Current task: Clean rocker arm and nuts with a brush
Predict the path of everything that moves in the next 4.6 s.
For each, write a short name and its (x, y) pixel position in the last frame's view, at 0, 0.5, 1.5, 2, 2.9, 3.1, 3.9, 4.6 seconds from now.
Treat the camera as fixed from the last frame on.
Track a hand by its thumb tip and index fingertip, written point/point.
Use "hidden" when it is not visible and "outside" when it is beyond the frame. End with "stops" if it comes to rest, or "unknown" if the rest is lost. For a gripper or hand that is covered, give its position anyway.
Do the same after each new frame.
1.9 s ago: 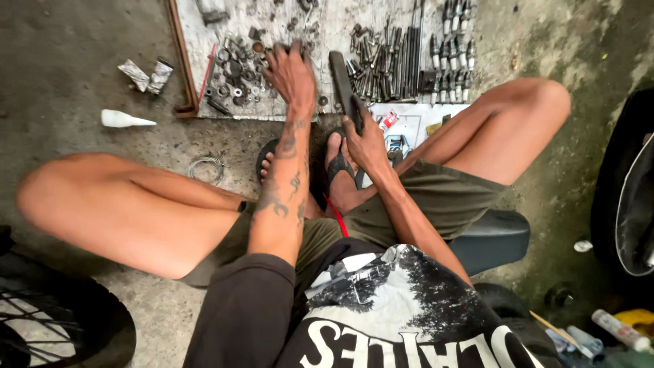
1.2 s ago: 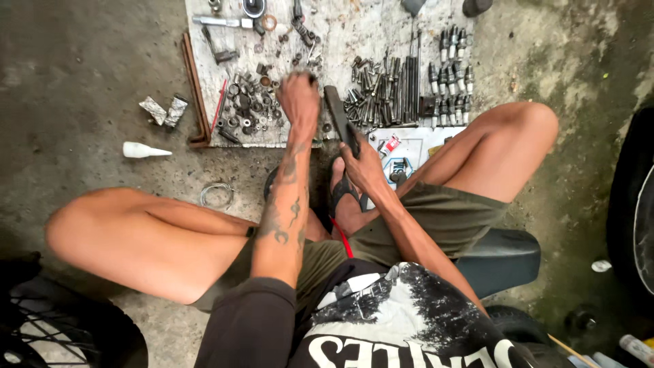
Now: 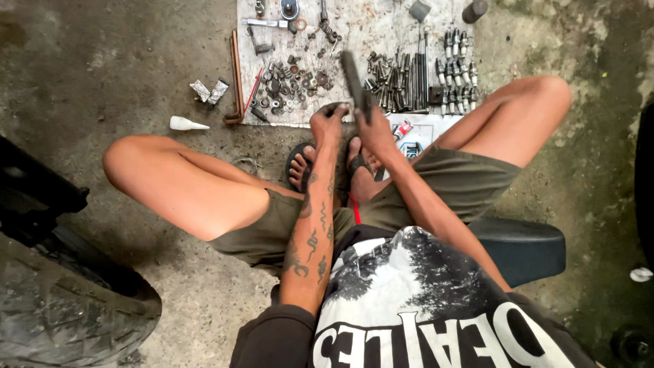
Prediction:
dark wire brush: (356, 86) (374, 74) (344, 91) (366, 82) (340, 92) (340, 102) (370, 84) (355, 89)
left hand: (345, 104)/(342, 104) (353, 108)/(352, 104) (341, 109)/(341, 111) (344, 111)/(343, 113) (333, 107)/(332, 110) (332, 111)/(330, 115) (343, 112)/(339, 114) (330, 88)/(319, 81)
right hand: (345, 109)/(351, 104) (358, 111)/(363, 108) (346, 118)/(354, 95) (359, 109)/(365, 110) (341, 118)/(356, 108) (341, 127)/(358, 118) (367, 103)/(375, 105) (356, 108)/(362, 118)

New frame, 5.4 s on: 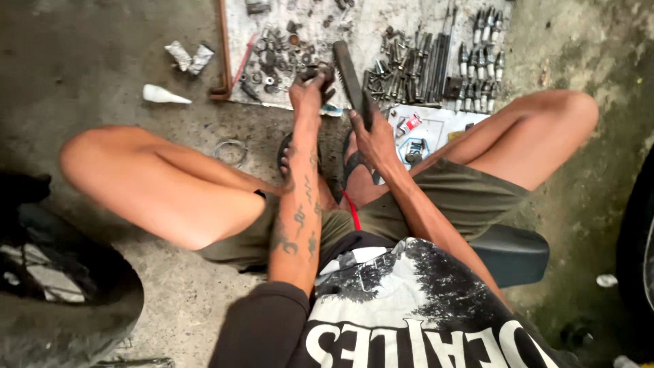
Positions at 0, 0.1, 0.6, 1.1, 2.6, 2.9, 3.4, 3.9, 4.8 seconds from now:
dark wire brush: (352, 82) (337, 88) (328, 101) (326, 70) (327, 92) (314, 96) (389, 67) (388, 65) (380, 65)
round flanged metal nut: (324, 71) (317, 75) hidden hidden hidden hidden (343, 88) (338, 91) (337, 91)
left hand: (324, 74)/(317, 71) (323, 75)/(320, 72) (316, 84)/(315, 80) (317, 81)/(317, 77) (316, 89)/(324, 86) (304, 96)/(310, 91) (337, 88)/(335, 89) (332, 90)/(331, 89) (331, 91)/(328, 87)
right hand: (354, 113)/(365, 93) (343, 121)/(352, 94) (326, 139)/(337, 131) (329, 101)/(340, 74) (323, 126)/(334, 119) (320, 128)/(335, 115) (386, 91)/(383, 95) (384, 91)/(379, 95) (379, 96)/(377, 96)

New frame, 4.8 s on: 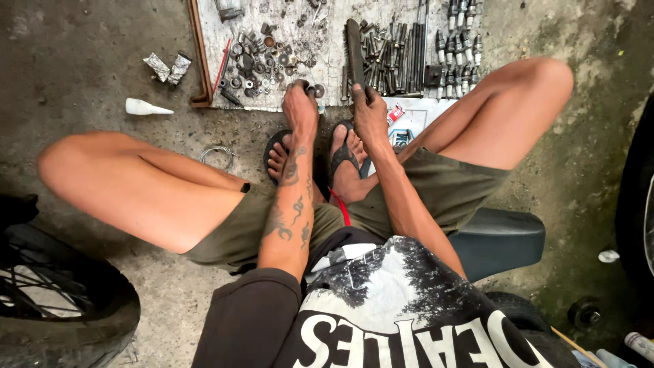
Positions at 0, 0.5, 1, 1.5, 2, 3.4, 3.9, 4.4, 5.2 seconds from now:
dark wire brush: (356, 61) (356, 64) (355, 64) (349, 67) (336, 63) (330, 123) (319, 117) (334, 97) (324, 101)
round flanged metal nut: (318, 91) (320, 89) (322, 90) (331, 96) stops
small silver nut: hidden hidden hidden hidden (271, 79) (309, 110) (292, 114) (310, 126) (308, 114)
left hand: (312, 91)/(309, 87) (316, 93)/(312, 90) (320, 94)/(320, 87) (306, 89)/(306, 83) (289, 83)/(279, 73) (309, 110)/(304, 108) (289, 118)/(291, 113) (311, 122)/(308, 114) (307, 113)/(305, 108)
right hand: (358, 91)/(356, 92) (358, 89)/(353, 93) (357, 88)/(352, 94) (353, 92)/(351, 96) (339, 90)/(337, 96) (330, 152)/(334, 150) (321, 142)/(332, 142) (326, 127)/(328, 135) (313, 137)/(331, 135)

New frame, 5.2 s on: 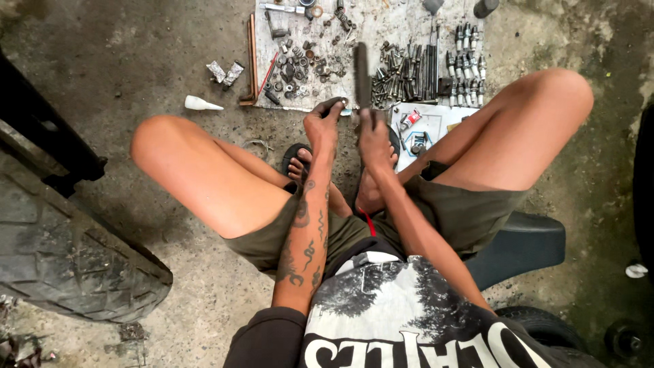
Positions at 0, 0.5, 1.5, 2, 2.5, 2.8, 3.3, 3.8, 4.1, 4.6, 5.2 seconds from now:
dark wire brush: (363, 81) (371, 85) (355, 89) (372, 80) (345, 97) (343, 95) (373, 82) (369, 80) (373, 81) (343, 100) (386, 102)
small silver nut: (343, 103) (347, 107) (328, 108) (353, 112) (333, 106) (331, 108) (351, 112) (352, 116) (353, 115) (332, 113) (348, 117)
left hand: (343, 102)/(340, 98) (347, 106)/(344, 105) (324, 104)/(323, 108) (350, 111)/(347, 112) (331, 106)/(329, 110) (328, 107)/(326, 112) (347, 112)/(344, 113) (351, 118)/(348, 120) (350, 116)/(346, 118) (329, 111)/(327, 116) (349, 114)/(346, 116)
right hand: (354, 107)/(365, 119) (361, 109)/(364, 117) (352, 117)/(364, 113) (353, 114)/(361, 117) (343, 123)/(351, 121) (346, 120)/(354, 115) (359, 113)/(366, 108) (356, 115)/(363, 104) (360, 113)/(366, 106) (339, 127)/(353, 123) (383, 117)/(377, 123)

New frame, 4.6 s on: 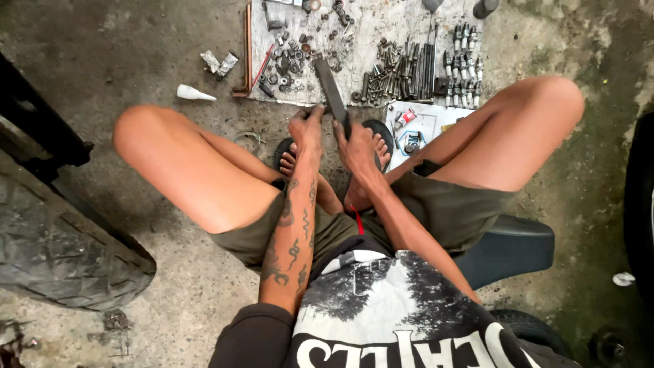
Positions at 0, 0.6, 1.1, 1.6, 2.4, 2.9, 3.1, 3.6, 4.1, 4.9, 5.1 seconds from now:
dark wire brush: (333, 95) (378, 99) (378, 92) (355, 99) (336, 95) (328, 88) (331, 94) (349, 80) (368, 80) (332, 93) (331, 100)
small silver nut: (323, 108) (341, 113) (352, 99) hidden hidden hidden hidden hidden hidden hidden hidden
small silver washer-like nut: hidden hidden hidden hidden (303, 88) (320, 97) (322, 98) (337, 105) (347, 108) (329, 107) (323, 106)
left hand: (320, 106)/(318, 111) (342, 110)/(338, 112) (352, 96)/(349, 97) (319, 103)/(318, 103) (306, 83)/(306, 84) (319, 93)/(315, 100) (321, 94)/(316, 102) (336, 105)/(332, 105) (343, 110)/(342, 113) (325, 106)/(323, 110) (321, 104)/(320, 108)
right hand: (328, 122)/(343, 118) (375, 115)/(369, 120) (373, 111)/(363, 122) (351, 113)/(352, 124) (334, 111)/(340, 117) (328, 117)/(340, 114) (333, 118)/(343, 117) (346, 105)/(353, 105) (353, 110)/(362, 103) (332, 120)/(340, 108) (331, 125)/(339, 124)

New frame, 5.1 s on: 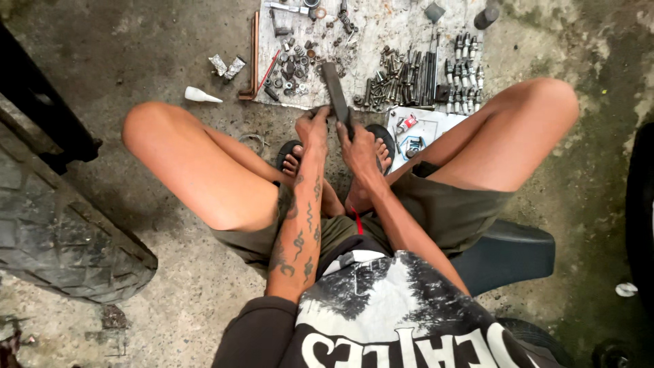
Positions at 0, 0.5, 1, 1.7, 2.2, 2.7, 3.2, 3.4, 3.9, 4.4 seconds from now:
dark wire brush: (337, 98) (367, 87) (372, 80) (368, 81) (342, 93) (367, 90) (391, 93) (389, 93) (372, 94) (357, 92)
small silver washer-like nut: (329, 107) (343, 106) (351, 108) (349, 109) (332, 105) (351, 112) (350, 110) (353, 101) (335, 99) hidden
left hand: (328, 105)/(326, 109) (345, 107)/(342, 107) (349, 110)/(346, 113) (348, 108)/(344, 107) (331, 101)/(331, 104) (350, 112)/(348, 112) (350, 109)/(349, 111) (353, 101)/(351, 102) (339, 96)/(335, 99) (304, 87)/(304, 83)
right hand: (337, 123)/(345, 123) (360, 105)/(365, 104) (358, 107)/(368, 99) (354, 110)/(368, 97) (342, 119)/(354, 112) (354, 112)/(362, 108) (371, 112)/(377, 113) (370, 109)/(377, 109) (360, 109)/(368, 109) (343, 109)/(357, 109)

